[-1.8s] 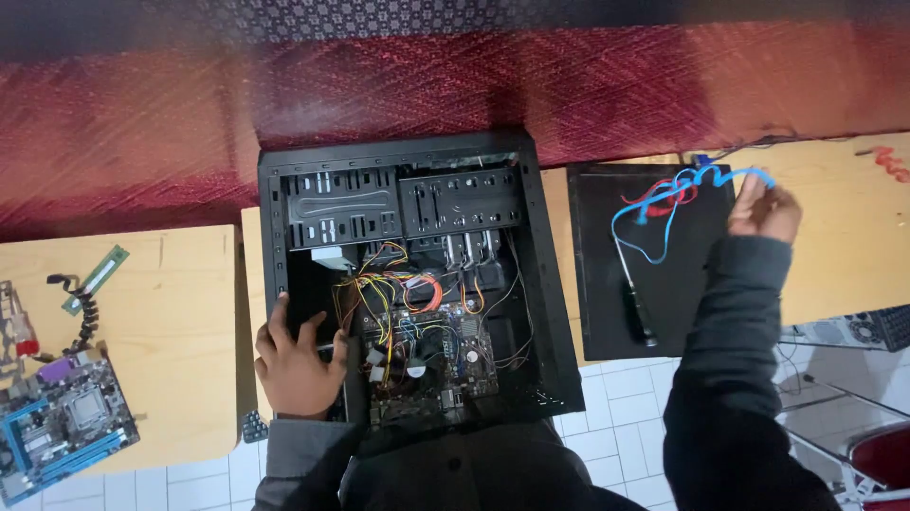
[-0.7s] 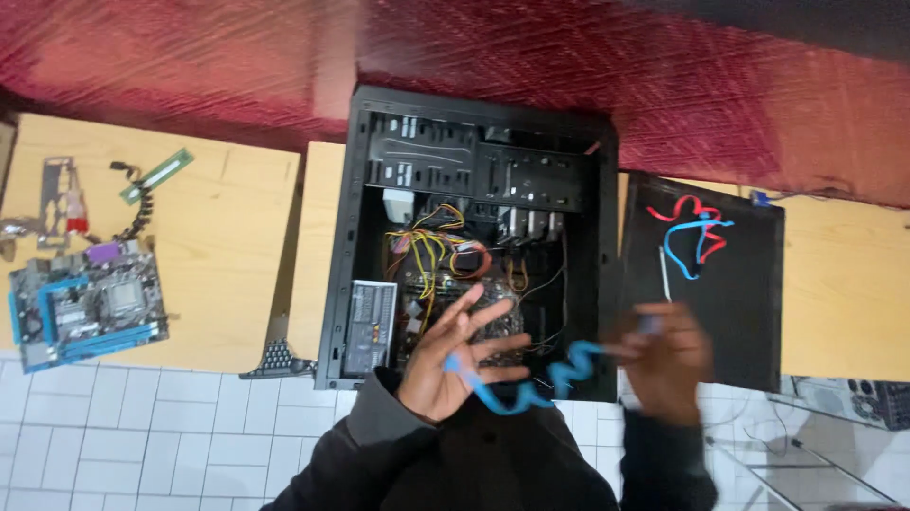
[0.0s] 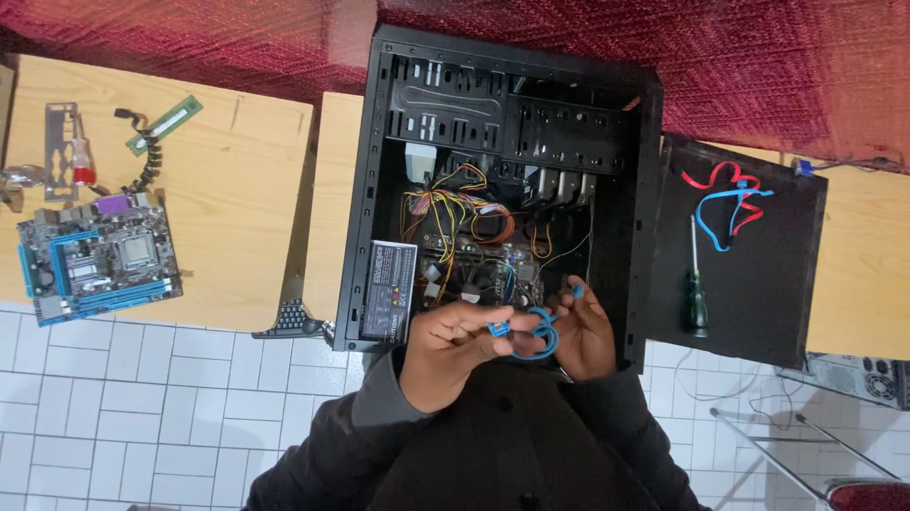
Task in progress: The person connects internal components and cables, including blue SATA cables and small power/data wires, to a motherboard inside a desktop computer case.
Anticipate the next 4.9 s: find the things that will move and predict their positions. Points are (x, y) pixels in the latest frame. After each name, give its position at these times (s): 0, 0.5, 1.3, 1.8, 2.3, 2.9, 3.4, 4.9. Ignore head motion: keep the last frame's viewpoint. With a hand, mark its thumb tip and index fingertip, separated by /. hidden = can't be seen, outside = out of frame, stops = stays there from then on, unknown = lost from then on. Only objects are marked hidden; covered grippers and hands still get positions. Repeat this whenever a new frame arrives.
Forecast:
coiled blue SATA cable: (540, 329) (531, 316) (510, 315) (514, 260) (501, 270) (485, 295) (476, 261) (476, 260)
left hand: (513, 348)/(513, 308) (483, 327)/(470, 291) (435, 275)/(424, 237) (457, 295)/(465, 276) (439, 252)/(425, 219) (484, 272)/(479, 255) (442, 150)/(448, 109) (440, 153)/(445, 127)
right hand: (577, 297)/(571, 279) (567, 303)/(566, 269) (589, 314)/(606, 282) (546, 306)/(543, 288) (526, 314)/(518, 299) (517, 292)/(537, 247) (453, 191)/(451, 190) (437, 201)/(443, 184)

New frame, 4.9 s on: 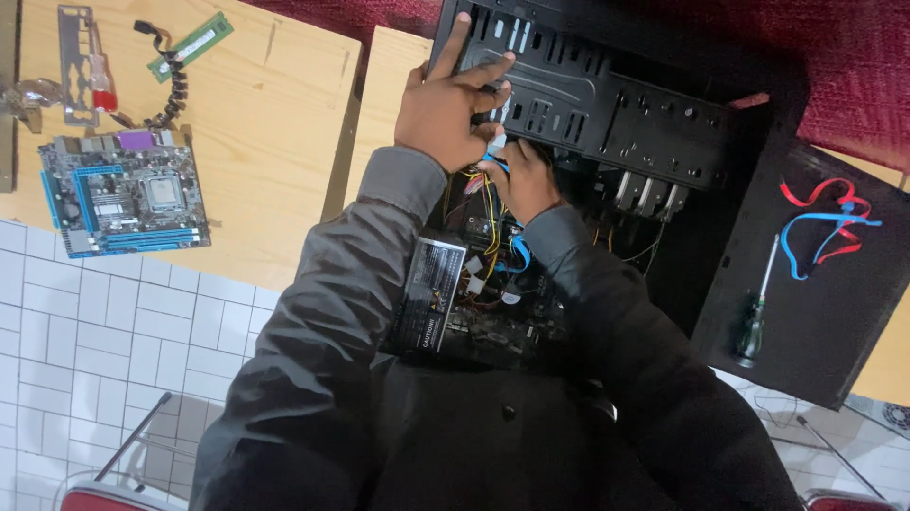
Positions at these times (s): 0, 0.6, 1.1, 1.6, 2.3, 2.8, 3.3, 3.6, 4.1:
coiled blue SATA cable: (518, 244) (517, 246) (530, 220) (531, 223) (527, 213) (529, 217) stops
left hand: (500, 120)/(511, 86) (502, 128)/(511, 95) (498, 137)/(509, 111) (510, 286)/(527, 276) (494, 206)/(502, 190) (502, 212)/(511, 194) stops
right hand: (485, 168)/(494, 147) (490, 167)/(501, 148) (617, 287)/(611, 277) (630, 277)/(622, 263) (666, 273)/(658, 258) (627, 275)/(636, 249) (591, 273)/(612, 254) (589, 279)/(607, 265) (597, 240)/(599, 242)

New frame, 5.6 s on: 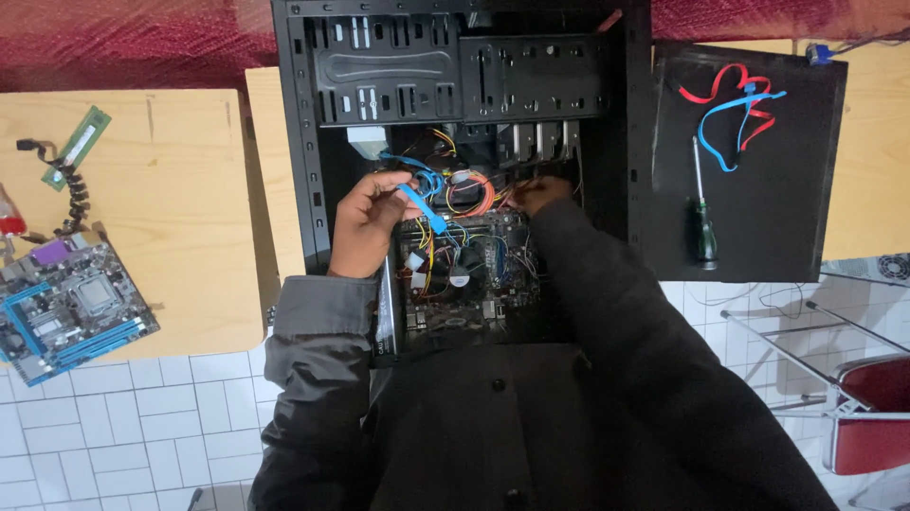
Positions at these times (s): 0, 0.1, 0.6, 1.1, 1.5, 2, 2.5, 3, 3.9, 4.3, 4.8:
coiled blue SATA cable: (427, 185) (429, 184) (454, 188) (444, 180) (457, 194) (455, 193) (429, 188) (442, 186) (455, 186) (456, 180) (444, 178)
yellow and black power wires: (512, 194) (513, 192) (512, 188) (512, 183) (512, 183) (512, 183) (512, 183) (512, 183) (512, 183) (512, 183) (548, 208)
left hand: (404, 196)/(406, 177) (404, 194)/(406, 177) (443, 193)/(451, 176) (475, 214)/(475, 203) (481, 229)/(472, 232) (481, 227)/(472, 233) (487, 224)/(488, 229) (484, 215)/(496, 213) (490, 217)/(488, 236) (512, 210)/(525, 219) (531, 207)/(527, 218)
right hand: (509, 190)/(512, 197) (513, 187)/(517, 186) (526, 176)/(510, 147) (522, 223)/(531, 193) (500, 254)/(516, 239) (507, 240)/(510, 218) (537, 208)/(543, 214) (525, 224)/(540, 202) (519, 262)/(523, 244) (506, 260)/(517, 246) (537, 246)/(537, 234)

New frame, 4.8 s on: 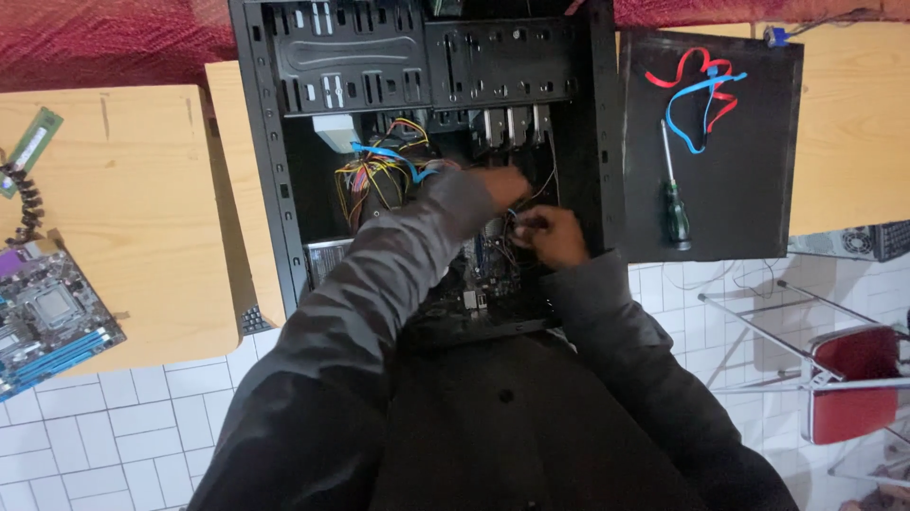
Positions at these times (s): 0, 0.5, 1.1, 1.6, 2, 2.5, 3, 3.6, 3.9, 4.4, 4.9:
coiled blue SATA cable: (418, 170) (495, 202) (413, 173) (441, 178) (442, 178) (440, 179) (440, 175) (440, 180) (422, 177) (426, 170) (424, 170)
yellow and black power wires: (523, 196) (514, 183) (489, 173) (489, 173) (489, 173) (489, 173) (489, 173) (489, 173) (496, 175) (505, 177) (511, 179)
left hand: (506, 195)/(503, 206) (511, 176)/(527, 183) (471, 184)/(495, 184) (476, 231)/(484, 217) (483, 222)/(483, 216) (496, 225)/(492, 213) (476, 226)/(464, 202) (474, 229)/(470, 205) (505, 211)/(511, 213) (516, 165)/(527, 163) (502, 187)/(492, 193)
right hand: (514, 234)/(514, 222) (514, 220)/(511, 211) (513, 228)/(499, 212) (503, 233)/(493, 219) (506, 221)/(497, 214) (503, 222)/(493, 205) (510, 214)/(496, 203) (510, 218)/(494, 206) (514, 227)/(508, 208) (538, 182)/(541, 168) (541, 193)/(548, 181)

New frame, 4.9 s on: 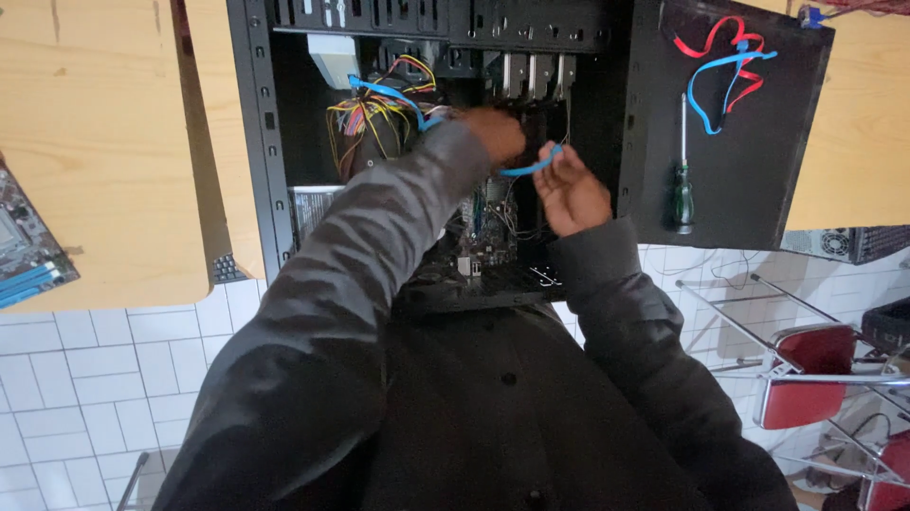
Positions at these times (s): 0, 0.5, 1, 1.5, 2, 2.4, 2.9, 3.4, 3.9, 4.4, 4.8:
coiled blue SATA cable: (428, 122) (431, 121) (492, 172) (497, 171) (433, 121) (432, 124) (436, 131) stops
left hand: (509, 150)/(498, 156) (496, 141)/(523, 128) (495, 142)/(521, 134) (495, 137)/(523, 140) (506, 135)/(520, 134) (511, 140)/(530, 131) (508, 148)/(525, 141) (502, 157)/(521, 145) (506, 152)/(522, 146) (509, 156)/(534, 141) (512, 157)/(535, 141)
right hand: (552, 160)/(560, 148) (558, 161)/(564, 154) (553, 160)/(538, 156) (539, 160)/(540, 174) (544, 175)/(556, 171) (532, 169)/(543, 172) (537, 168)/(545, 168) (542, 186)/(557, 180) (545, 167)/(543, 177) (542, 161)/(546, 174) (540, 167)/(537, 174)

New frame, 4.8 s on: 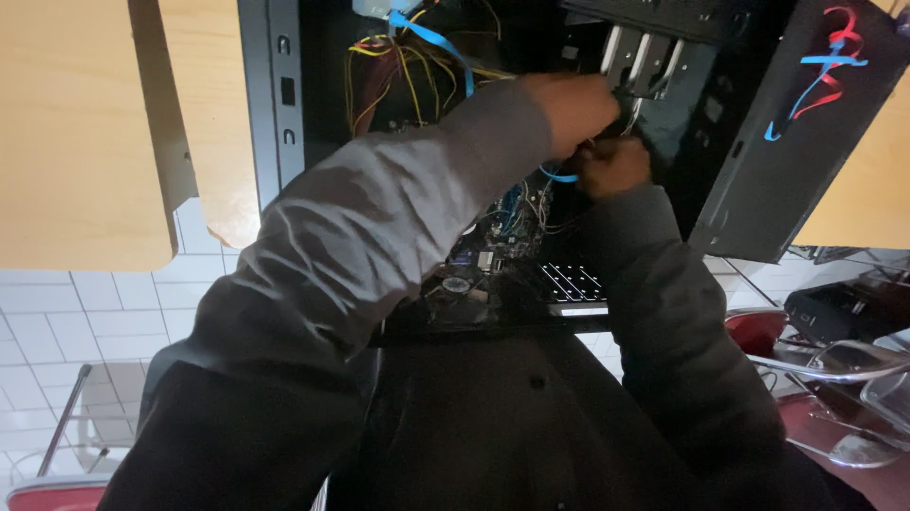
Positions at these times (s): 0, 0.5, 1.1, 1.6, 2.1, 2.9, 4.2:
coiled blue SATA cable: (469, 82) (465, 85) (465, 83) (467, 78) (464, 88) (465, 79) (511, 77)
yellow and black power wires: (590, 145) (588, 145) hidden hidden hidden (605, 158) (632, 104)
left hand: (565, 144)/(595, 129) (570, 144)/(590, 128) (573, 152)/(602, 130) (565, 150)/(598, 129) (575, 151)/(582, 145) (574, 145)/(556, 150) (502, 92)/(528, 75)
right hand: (584, 152)/(577, 157) (579, 146)/(579, 147) (573, 156)/(579, 146) (569, 160)/(571, 160) (561, 143)/(560, 154) (562, 168)/(566, 168) unknown

